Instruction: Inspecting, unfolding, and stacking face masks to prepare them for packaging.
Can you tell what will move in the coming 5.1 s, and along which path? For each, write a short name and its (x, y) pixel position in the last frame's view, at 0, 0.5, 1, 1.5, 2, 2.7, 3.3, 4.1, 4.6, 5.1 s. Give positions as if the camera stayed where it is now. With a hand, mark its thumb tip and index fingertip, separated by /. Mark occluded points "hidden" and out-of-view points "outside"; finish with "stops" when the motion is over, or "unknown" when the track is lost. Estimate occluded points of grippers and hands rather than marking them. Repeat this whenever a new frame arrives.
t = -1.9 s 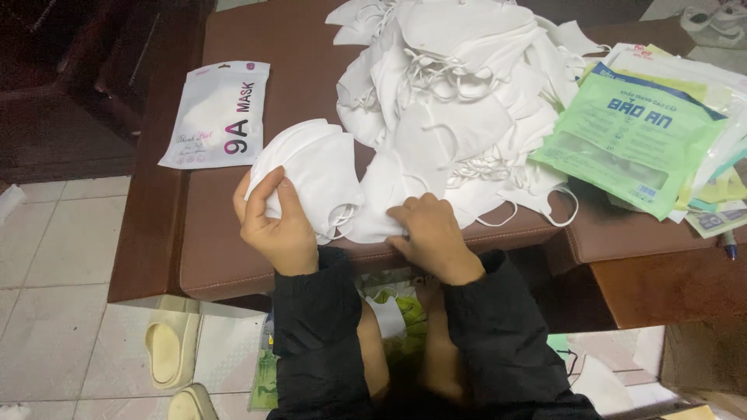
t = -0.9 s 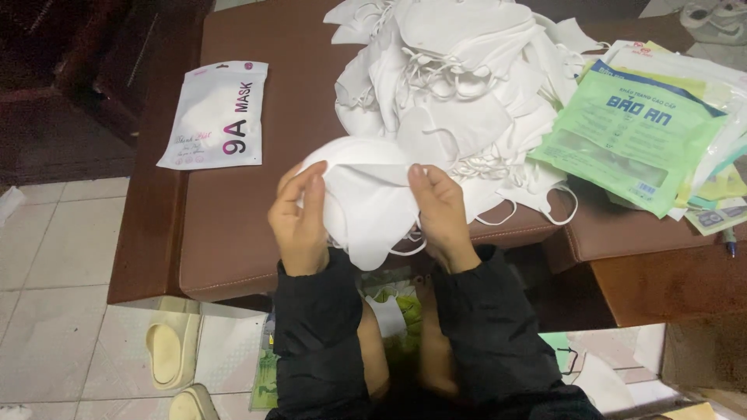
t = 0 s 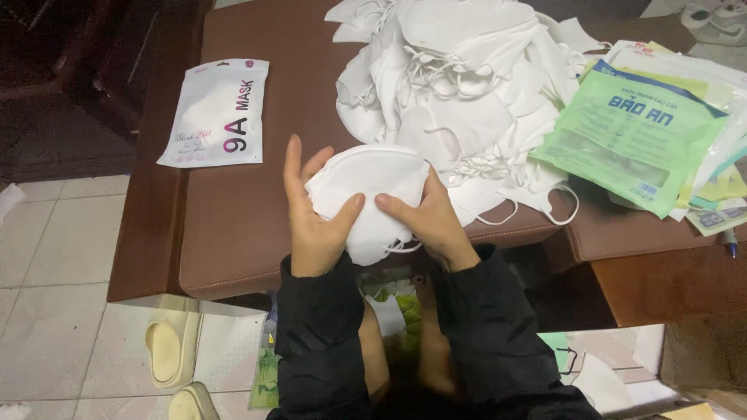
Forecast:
stack of white face masks: (368, 198) (375, 184) (381, 204) (368, 211) (367, 211) (315, 174) (327, 176) stops
left hand: (361, 195)/(288, 141) (363, 192)/(319, 150) (329, 189)/(297, 143) (357, 206)/(346, 190) (360, 210)/(359, 195) (310, 178)/(313, 151) (319, 180)/(331, 154) stops
right hand: (379, 196)/(400, 168) (392, 182)/(412, 160) (407, 178)/(422, 146) (421, 178)/(434, 139) (381, 211)/(382, 173) (404, 180)/(392, 162) (399, 187)/(397, 159) (390, 188)/(403, 149) (391, 192)/(385, 175) (387, 192)/(381, 172)

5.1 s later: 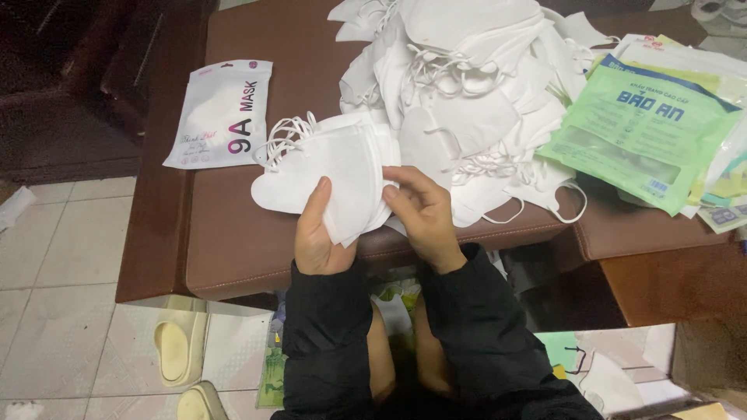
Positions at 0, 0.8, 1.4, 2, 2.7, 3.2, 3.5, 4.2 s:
left hand: (323, 180)/(338, 153) (323, 180)/(340, 156) (324, 181)/(339, 154) (323, 181)/(338, 155) (312, 179)/(332, 152) (316, 177)/(329, 154) (313, 177)/(328, 156) (352, 185)/(331, 158)
right hand: (390, 189)/(384, 169) (386, 194)/(383, 163) (395, 191)/(390, 166) (387, 191)/(378, 171) (385, 193)/(383, 164) (374, 197)/(378, 172) (386, 189)/(385, 177) (381, 191)/(392, 152)

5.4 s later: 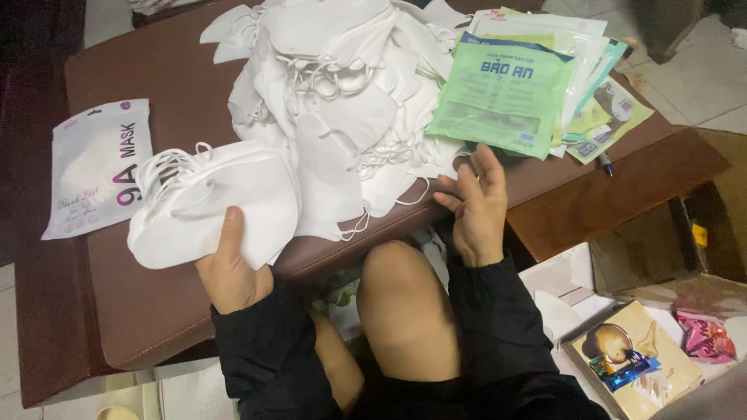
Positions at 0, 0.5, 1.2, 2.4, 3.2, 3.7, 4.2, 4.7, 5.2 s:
stack of white face masks: (217, 204) (212, 204) (63, 304) (298, 143) (300, 154) (277, 173) (268, 189) (295, 175) (310, 186)
green Bao An mask pouch: (502, 96) (503, 97) (397, 180) (215, 182) (216, 197) (207, 199) (173, 196) (223, 166) (262, 156)
left hand: (234, 203)/(216, 193) (231, 205)/(211, 194) (63, 289)/(57, 294) (185, 204)/(228, 185) (269, 191)/(248, 174) (235, 197)/(234, 190) (218, 193)/(217, 187) (255, 184)/(253, 171) (291, 195)/(291, 181)
right hand: (465, 167)/(481, 149) (483, 153)/(500, 133) (296, 269)/(335, 199) (319, 153)/(328, 143) (327, 163)/(332, 146) (315, 177)/(305, 146) (309, 194)/(284, 167) (299, 189)/(305, 175) (296, 199)/(295, 174)

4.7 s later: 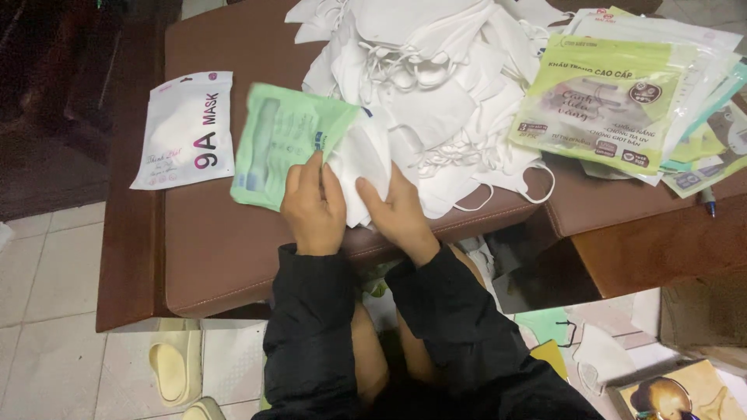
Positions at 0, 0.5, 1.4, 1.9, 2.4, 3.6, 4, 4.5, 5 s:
stack of white face masks: (360, 163) (371, 176) hidden hidden hidden hidden hidden hidden hidden
green Bao An mask pouch: (294, 146) (331, 141) (338, 139) (338, 173) (328, 202) (298, 106) (283, 112) (266, 116) (246, 123)
left hand: (321, 168)/(321, 155) (353, 183)/(356, 169) (377, 230)/(379, 175) (326, 205)/(352, 174) (281, 205)/(286, 213) (189, 223)/(167, 220) (187, 226)/(171, 222) (197, 223)/(187, 216) (214, 217)/(207, 210)
right hand: (362, 179)/(369, 165) (356, 187)/(358, 162) (371, 178)/(367, 180) (383, 164)/(367, 166) (364, 185)/(364, 167) (321, 122)/(332, 110) (308, 107)/(317, 79) (291, 145)/(270, 120) (274, 141)/(253, 125)

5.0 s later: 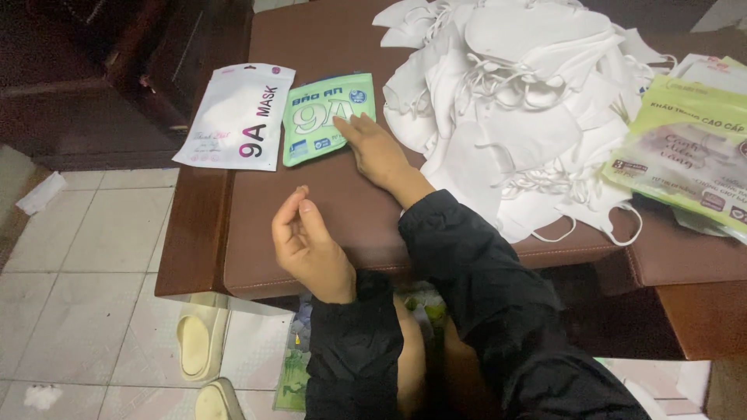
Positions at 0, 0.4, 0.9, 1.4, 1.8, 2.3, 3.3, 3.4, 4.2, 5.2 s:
green Bao An mask pouch: (329, 117) (346, 112) (351, 112) (353, 114) (351, 112) (357, 110) (373, 107) stops
white 9A mask pouch: (238, 117) (238, 117) (238, 111) (259, 124) (260, 123) (260, 124) (276, 124) stops
white face mask: hidden hidden hidden hidden hidden hidden (436, 179) (436, 179) (419, 167) (371, 154)
left hand: (305, 205)/(299, 196) (304, 199)/(298, 190) (256, 164)/(259, 120) (282, 172)/(285, 151) (287, 172)/(289, 153) (304, 165)/(310, 127) (426, 190)/(410, 163) (427, 190)/(409, 162) (412, 154)/(363, 125) (343, 161)/(346, 142)
right hand: (352, 138)/(334, 120) (382, 133)/(376, 118) (368, 133)/(346, 110) (378, 140)/(370, 115) (370, 141)/(368, 118) (369, 160)/(354, 138) (432, 174)/(428, 155) (431, 175)/(429, 156) (444, 158)/(449, 151) (428, 204)/(426, 188)

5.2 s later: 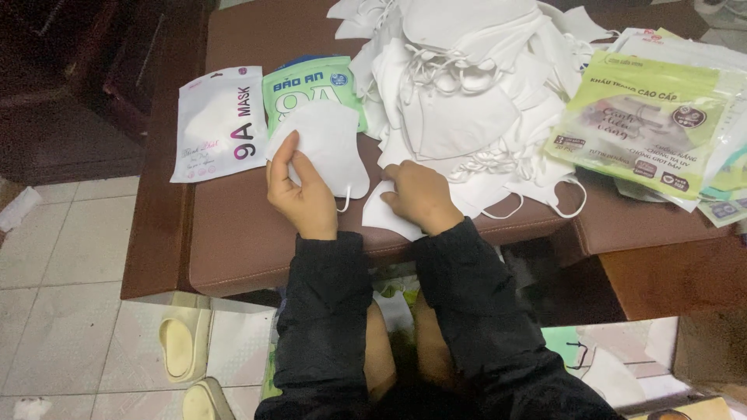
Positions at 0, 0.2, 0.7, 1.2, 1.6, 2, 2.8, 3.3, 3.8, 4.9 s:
white face mask: (321, 147) (320, 147) (308, 145) (350, 141) (353, 142) (366, 171) (352, 164) (354, 162) (336, 157) (347, 159)
white face mask: (394, 210) (394, 210) (383, 198) (373, 187) (374, 186) (373, 178) hidden hidden hidden hidden
white face mask: (461, 121) (461, 121) (461, 121) (461, 121) (461, 121) (461, 121) (461, 121) (453, 119) (435, 121) (348, 152)
left hand: (293, 156)/(294, 137) (295, 156)/(295, 137) (285, 159)/(284, 140) (335, 148)/(353, 146) (342, 152)/(353, 149) (368, 154)/(364, 149) (328, 154)/(328, 138) (329, 153)/(329, 139) (313, 146)/(318, 135) (319, 154)/(315, 137)
right hand: (388, 194)/(386, 177) (386, 196)/(385, 176) (386, 175)/(387, 169) (388, 154)/(394, 151) (385, 158)/(391, 149) (401, 144)/(407, 145) (480, 132)/(509, 101) (495, 144)/(477, 111) (478, 130)/(478, 119) (453, 167)/(452, 129)

